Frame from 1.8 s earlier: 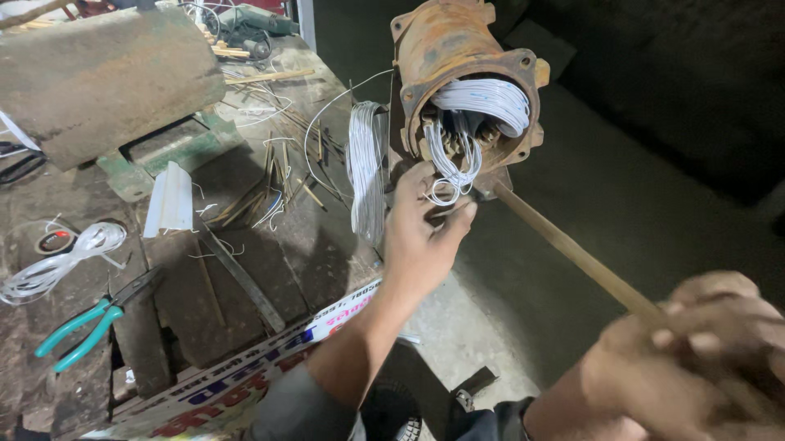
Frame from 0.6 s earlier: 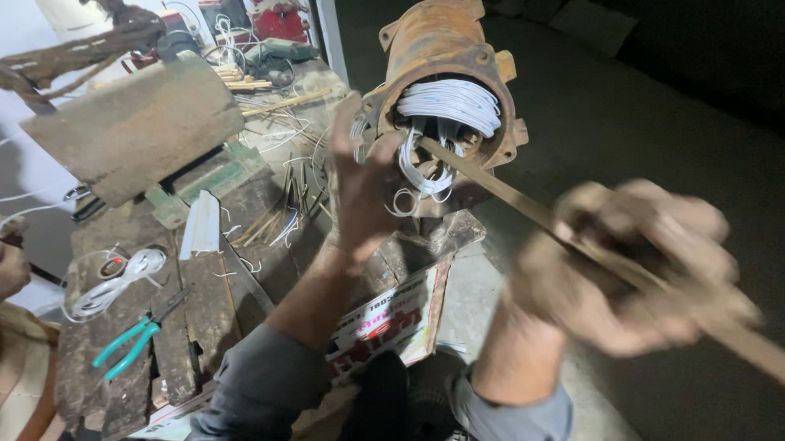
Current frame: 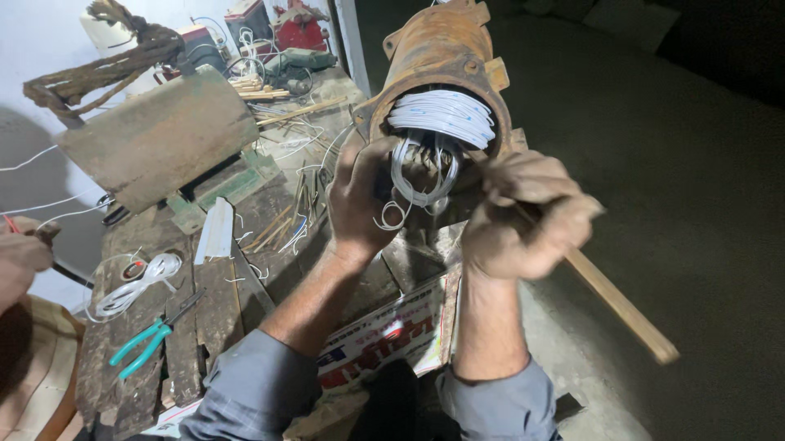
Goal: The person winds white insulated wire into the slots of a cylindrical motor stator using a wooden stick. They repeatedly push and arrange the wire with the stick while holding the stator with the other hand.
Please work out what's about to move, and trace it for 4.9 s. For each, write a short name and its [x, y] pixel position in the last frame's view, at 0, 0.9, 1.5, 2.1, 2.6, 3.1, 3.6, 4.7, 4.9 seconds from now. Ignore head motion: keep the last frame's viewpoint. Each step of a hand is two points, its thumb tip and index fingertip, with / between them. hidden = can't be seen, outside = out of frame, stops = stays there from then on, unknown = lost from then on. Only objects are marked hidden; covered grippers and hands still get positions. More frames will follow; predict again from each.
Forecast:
long flat wooden stick: [574, 258] [590, 249] [555, 348] [521, 256] [472, 291] [506, 245] [485, 322] [620, 354] [731, 400]
rusty motor stator with white windings: [442, 96] [430, 95] [434, 102] [419, 96] [421, 96] [410, 87] [416, 99] [423, 110] [411, 105]
left hand: [410, 177]/[390, 143] [418, 183]/[386, 142] [432, 208]/[394, 159] [423, 193]/[392, 148] [423, 192]/[396, 148] [410, 187]/[392, 146] [414, 187]/[389, 155] [391, 152]/[354, 109] [361, 179]/[313, 138]
right hand: [597, 219]/[524, 204] [609, 200]/[517, 212] [630, 370]/[520, 331] [508, 192]/[466, 194] [519, 365]/[470, 333] [487, 193]/[459, 194] [480, 325]/[450, 305] outside/[669, 430] outside

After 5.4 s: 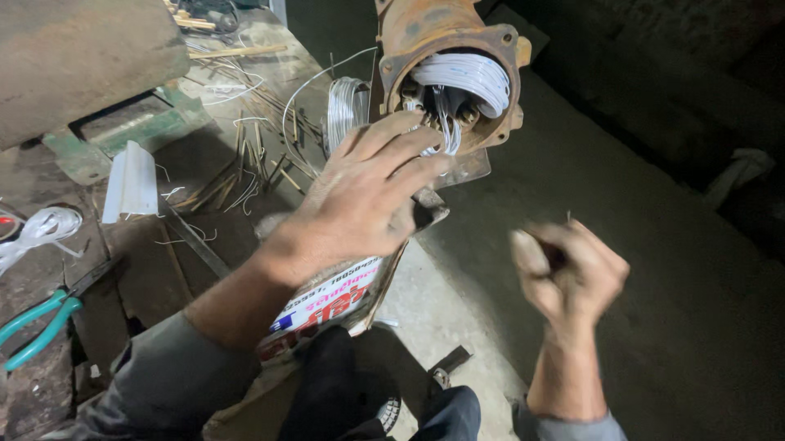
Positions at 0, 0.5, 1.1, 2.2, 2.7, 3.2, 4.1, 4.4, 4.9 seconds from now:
long flat wooden stick: [580, 233] [501, 176] [478, 194] [578, 239] [529, 208] [437, 231] [508, 195] [499, 195] [501, 194]
rusty motor stator with white windings: [446, 67] [448, 67] [452, 60] [476, 85] [457, 90] [464, 102] [457, 96] [462, 95] [454, 88]
left hand: [399, 202]/[434, 162] [401, 180]/[408, 163] [415, 197]/[421, 138] [334, 77]/[319, 30] [319, 101]/[302, 84] [367, 152]/[365, 141] [414, 98]/[406, 72] [466, 116]/[454, 46] [522, 111]/[493, 71]
right hand: [527, 230]/[538, 234] [456, 182]/[442, 139] [445, 179]/[469, 142] [536, 218]/[537, 220] [484, 199]/[516, 163] [402, 242]/[430, 176] [464, 198]/[475, 157] [445, 189]/[469, 152] [434, 184]/[458, 163]

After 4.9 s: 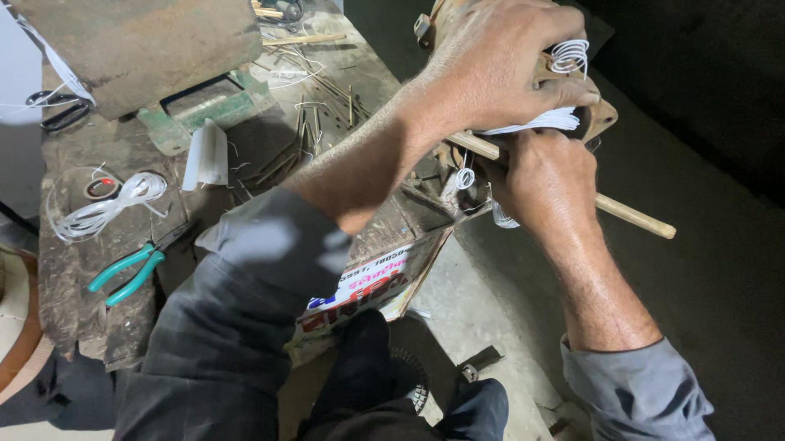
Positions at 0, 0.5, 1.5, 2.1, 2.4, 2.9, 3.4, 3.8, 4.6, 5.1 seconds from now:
long flat wooden stick: [554, 181] [547, 219] [759, 326] [686, 276] [667, 275] [624, 261] [693, 288] [628, 266] [664, 276] [667, 266]
rusty motor stator with white windings: [515, 74] [519, 69] [551, 94] [542, 89] [522, 83] [523, 80] [524, 82] [523, 81] [514, 78] [516, 78]
left hand: [585, 96]/[558, 56] [580, 95]/[587, 8] [518, 109]/[523, 68] [516, 153]/[473, 69] [497, 152]/[438, 102] [492, 154]/[455, 103] [495, 153]/[458, 104] [490, 157]/[459, 108] [483, 155]/[434, 120] [482, 153]/[450, 120]
right hand: [487, 169]/[512, 149] [507, 224]/[516, 175] outside [750, 283]/[689, 247] [725, 273]/[654, 239] [658, 251]/[594, 232] [770, 283]/[658, 258] [673, 257]/[605, 236] [729, 262]/[635, 235] [725, 233]/[614, 207]

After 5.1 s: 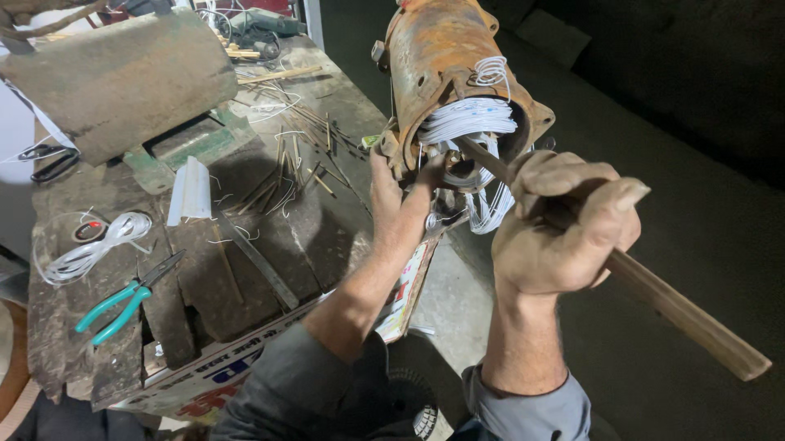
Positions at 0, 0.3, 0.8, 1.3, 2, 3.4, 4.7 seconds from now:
long flat wooden stick: [595, 245] [598, 271] [574, 267] [610, 208] [594, 258] [635, 274] [610, 259]
left hand: [437, 161]/[405, 133] [425, 165]/[398, 131] [425, 170]/[401, 135] [425, 173]/[405, 142] [429, 175]/[404, 151] [445, 161]/[401, 124] [445, 158]/[413, 132]
right hand: [637, 207]/[545, 196] [660, 241]/[564, 218] [651, 260]/[566, 234] [626, 154]/[544, 163] [657, 239]/[579, 226] [766, 310]/[659, 262] [718, 267]/[618, 262]

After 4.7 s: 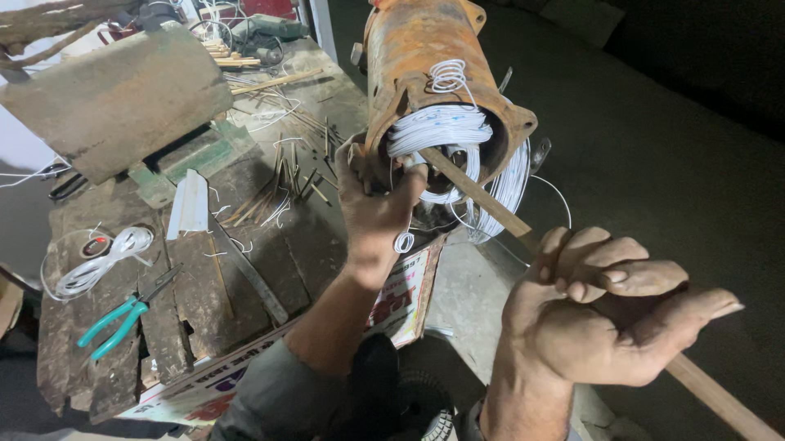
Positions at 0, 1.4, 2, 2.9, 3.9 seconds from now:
long flat wooden stick: [595, 294] [609, 301] [577, 299] [514, 238] [603, 298]
left hand: [418, 170]/[382, 143] [417, 167]/[382, 163] [418, 169]/[394, 143] [420, 160]/[382, 135] [405, 200]/[373, 156]
right hand: [732, 310]/[602, 299] [729, 281]/[604, 284] [666, 265]/[552, 277] [529, 172]/[471, 181] [724, 417]/[698, 423]

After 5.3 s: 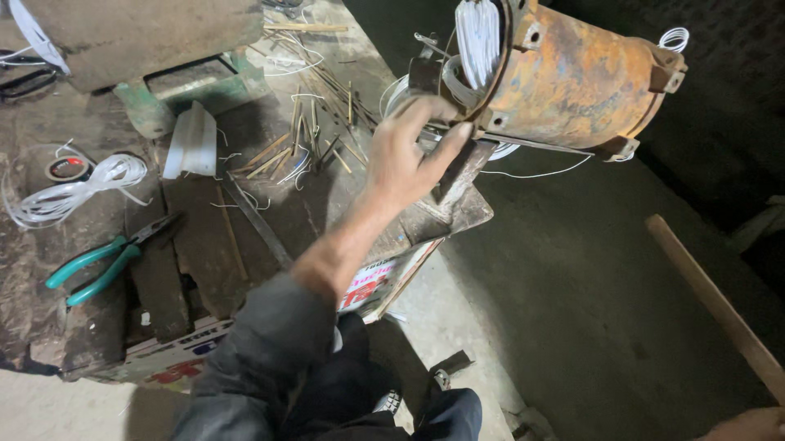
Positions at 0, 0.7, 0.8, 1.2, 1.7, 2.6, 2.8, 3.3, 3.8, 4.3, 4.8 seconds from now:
long flat wooden stick: [724, 312] [712, 304] [703, 299] [709, 303] [666, 57] [642, 60] [651, 63] [752, 281] [654, 166] [626, 154] [603, 221]
rusty motor stator with white windings: [564, 76] [533, 70] [539, 71] [541, 64] [543, 62] [553, 67] [545, 65] [544, 64] [528, 56] [515, 49] [515, 52]
left hand: [464, 130]/[453, 118] [550, 249]/[543, 230] [556, 261]/[548, 239] [520, 199]/[512, 176] [556, 192]/[537, 164] [525, 198]/[524, 192] [536, 215]/[530, 197] [556, 203]/[547, 189] [553, 219]/[543, 171] [545, 212]/[546, 169] [542, 220]/[548, 176]
right hand: outside/[754, 398] outside/[725, 384] outside/[719, 370] [751, 323]/[704, 286] [615, 75]/[650, 42] [595, 68]/[618, 53] [603, 70]/[621, 48] outside [743, 186]/[644, 139] [674, 179]/[675, 65] [701, 280]/[590, 243]

